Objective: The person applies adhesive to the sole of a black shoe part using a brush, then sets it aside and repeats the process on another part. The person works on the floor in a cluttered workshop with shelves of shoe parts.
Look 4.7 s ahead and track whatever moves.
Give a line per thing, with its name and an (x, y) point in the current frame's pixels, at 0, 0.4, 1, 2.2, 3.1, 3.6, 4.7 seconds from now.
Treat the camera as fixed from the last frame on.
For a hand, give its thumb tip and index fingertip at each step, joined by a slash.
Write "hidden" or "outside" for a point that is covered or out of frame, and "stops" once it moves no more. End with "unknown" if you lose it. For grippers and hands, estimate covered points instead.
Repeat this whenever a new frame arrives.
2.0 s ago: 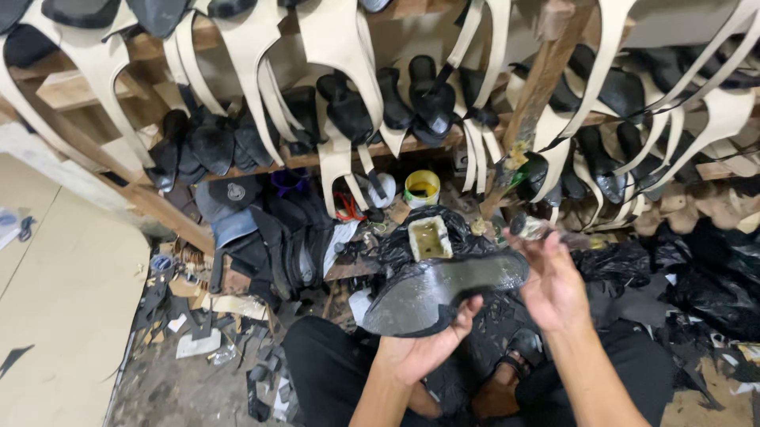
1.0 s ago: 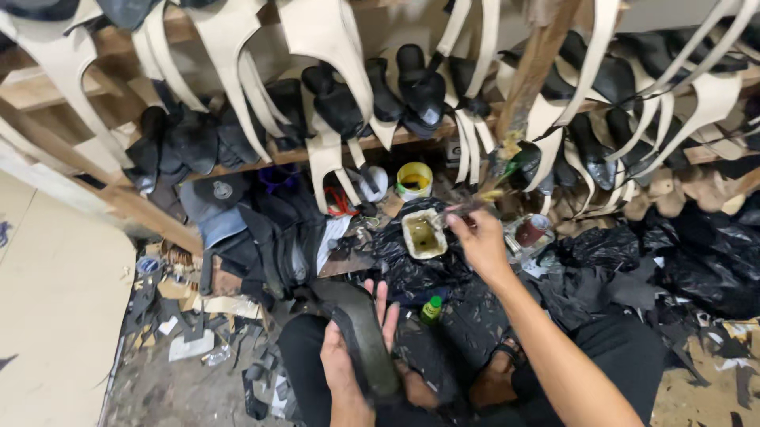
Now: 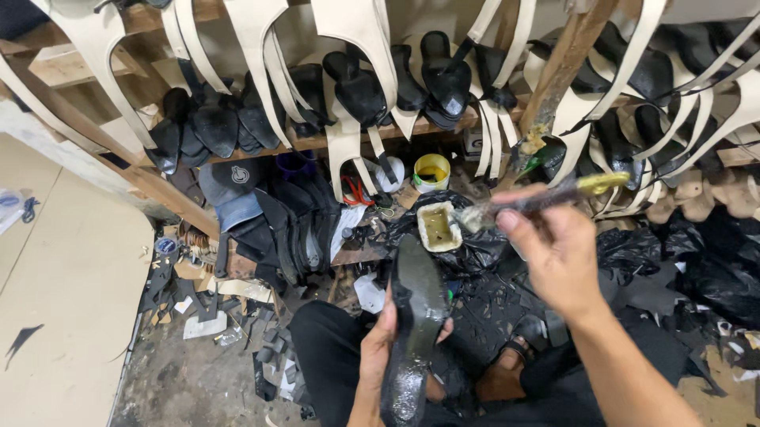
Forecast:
black shoe sole: (416, 326) (448, 326) (460, 333) (436, 318) (422, 312) (478, 270) (489, 282)
yellow-tipped glue brush: (544, 199) (516, 237) (530, 226) (498, 302) (479, 311) (616, 246) (553, 329)
left hand: (386, 306)/(404, 275) (425, 315)/(433, 265) (443, 315)/(447, 266) (421, 283)/(427, 244) (403, 274)/(407, 253) (453, 256)/(487, 248) (469, 246)/(493, 231)
right hand: (508, 217)/(499, 204) (488, 249)/(483, 234) (497, 244)/(489, 235) (483, 304)/(473, 289) (477, 325)/(463, 294) (588, 263)/(579, 248) (527, 320)/(519, 301)

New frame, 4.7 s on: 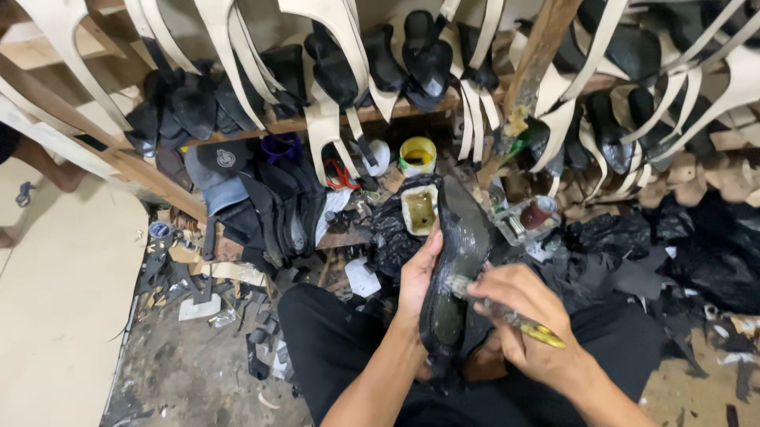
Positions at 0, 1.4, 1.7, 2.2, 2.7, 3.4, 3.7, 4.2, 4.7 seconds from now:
black shoe sole: (455, 267) (448, 255) (448, 271) (432, 275) (420, 256) (408, 262) (481, 297) (581, 261) (735, 173)
yellow-tipped glue brush: (508, 313) (484, 356) (527, 266) (504, 238) (447, 356) (507, 310) (573, 271) outside outside
left hand: (437, 231)/(461, 216) (421, 227)/(445, 203) (429, 251)/(456, 220) (415, 253)/(442, 227) (393, 232)/(418, 213) (387, 237)/(421, 235) (466, 264)/(502, 263) (567, 287)/(588, 269) (753, 191)/outside
right hand: (486, 304)/(476, 286) (455, 346)/(447, 327) (490, 267)/(490, 255) (479, 238)/(479, 225) (434, 340)/(421, 317) (476, 319)/(466, 312) (569, 271)/(548, 256) (757, 274)/(739, 263) outside

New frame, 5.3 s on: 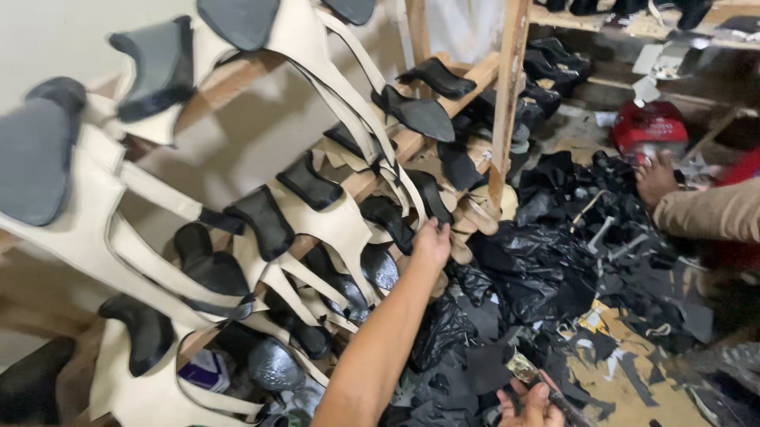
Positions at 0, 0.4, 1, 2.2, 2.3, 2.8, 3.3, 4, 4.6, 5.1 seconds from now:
yellow-tipped glue brush: (549, 389) (556, 393) outside outside outside outside outside outside hidden hidden
left hand: (433, 205)/(434, 203) (434, 309)/(451, 307) outside outside outside outside outside outside outside outside
right hand: (547, 383)/(543, 372) (545, 384)/(542, 375) outside/(380, 425) outside outside outside outside outside unknown

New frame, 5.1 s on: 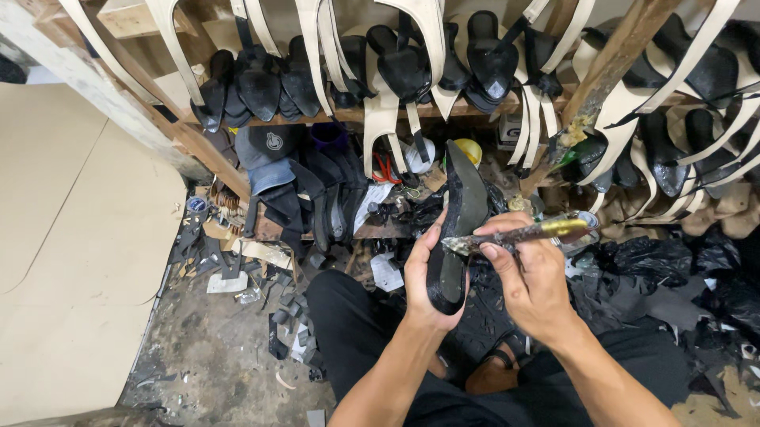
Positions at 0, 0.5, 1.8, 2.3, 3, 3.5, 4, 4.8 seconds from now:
yellow-tipped glue brush: (518, 235) (501, 278) (571, 251) (561, 225) (591, 259) (559, 244) (529, 264) (503, 301)
black shoe sole: (456, 228) (442, 222) (450, 228) (444, 248) (449, 266) (479, 281) (474, 286) (459, 275)
left hand: (435, 230)/(456, 202) (421, 222)/(442, 194) (420, 226)/(443, 219) (384, 234)/(429, 213) (413, 254)/(456, 243) (454, 279)/(476, 249) (451, 281)/(465, 252) (427, 262)/(463, 249)
right hand: (485, 244)/(481, 232) (473, 288)/(466, 275) (528, 266)/(521, 259) (563, 227)/(540, 216) (544, 261)/(546, 243) (517, 229)/(527, 216) (499, 241)/(505, 227) (483, 280)/(480, 262)

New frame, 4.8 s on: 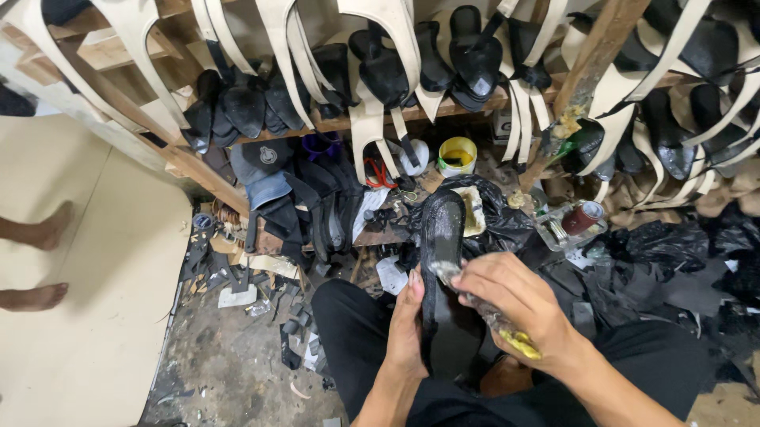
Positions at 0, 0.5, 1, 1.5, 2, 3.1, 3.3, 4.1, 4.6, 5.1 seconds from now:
yellow-tipped glue brush: (489, 312) (505, 288) (533, 239) (552, 170) (461, 204) (510, 253) (513, 236) (510, 227) (504, 265) (479, 314)
black shoe sole: (448, 285) (452, 290) (456, 300) (404, 290) (374, 315) (444, 279) (445, 282) (453, 283) (446, 281) (436, 276)
left hand: (412, 275)/(451, 257) (417, 279)/(451, 262) (422, 293)/(460, 264) (366, 276)/(417, 263) (339, 309)/(376, 286) (414, 273)/(434, 240) (418, 280)/(435, 236) (424, 283)/(447, 241) (414, 272)/(436, 241) (406, 254)/(434, 262)
right hand: (469, 290)/(462, 274) (474, 282)/(466, 268) (491, 235)/(494, 224) (515, 186)/(515, 178) (454, 212)/(467, 212) (483, 261)/(478, 245) (487, 254)/(479, 246) (484, 245)/(476, 236) (476, 281)/(468, 268) (457, 313)/(452, 298)

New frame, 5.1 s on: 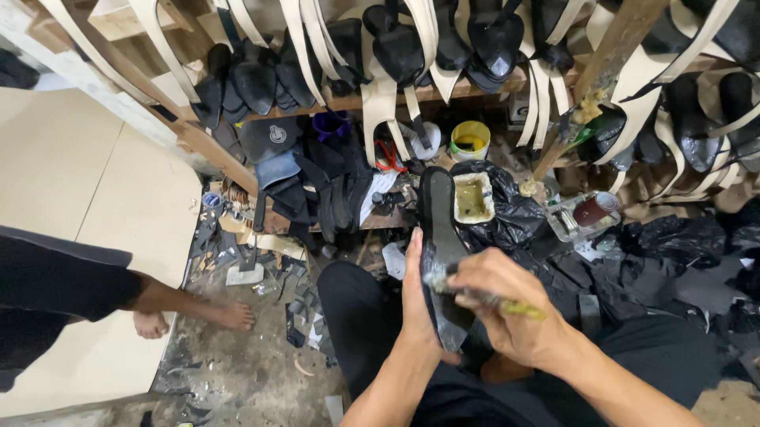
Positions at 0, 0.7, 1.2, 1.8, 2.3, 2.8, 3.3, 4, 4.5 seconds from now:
yellow-tipped glue brush: (487, 297) (465, 351) (467, 373) (510, 200) (449, 334) (594, 231) (587, 225) (525, 195) (486, 176)
black shoe sole: (444, 259) (431, 244) (421, 242) (438, 245) (422, 240) (418, 249) (460, 254) (419, 283) (398, 303)
left hand: (415, 236)/(443, 244) (400, 213)/(442, 230) (392, 207)/(425, 209) (410, 234)/(441, 217) (393, 217)/(432, 218) (405, 227)/(433, 220) (443, 242)/(465, 233) (395, 255)/(423, 235) (378, 276)/(396, 270)
right hand: (465, 295)/(460, 280) (456, 359)/(439, 325) (443, 367)/(435, 346) (483, 216)/(477, 206) (436, 331)/(425, 305) (563, 236)/(555, 223) (590, 224)/(565, 209) (503, 202)/(504, 194) (471, 187)/(483, 190)

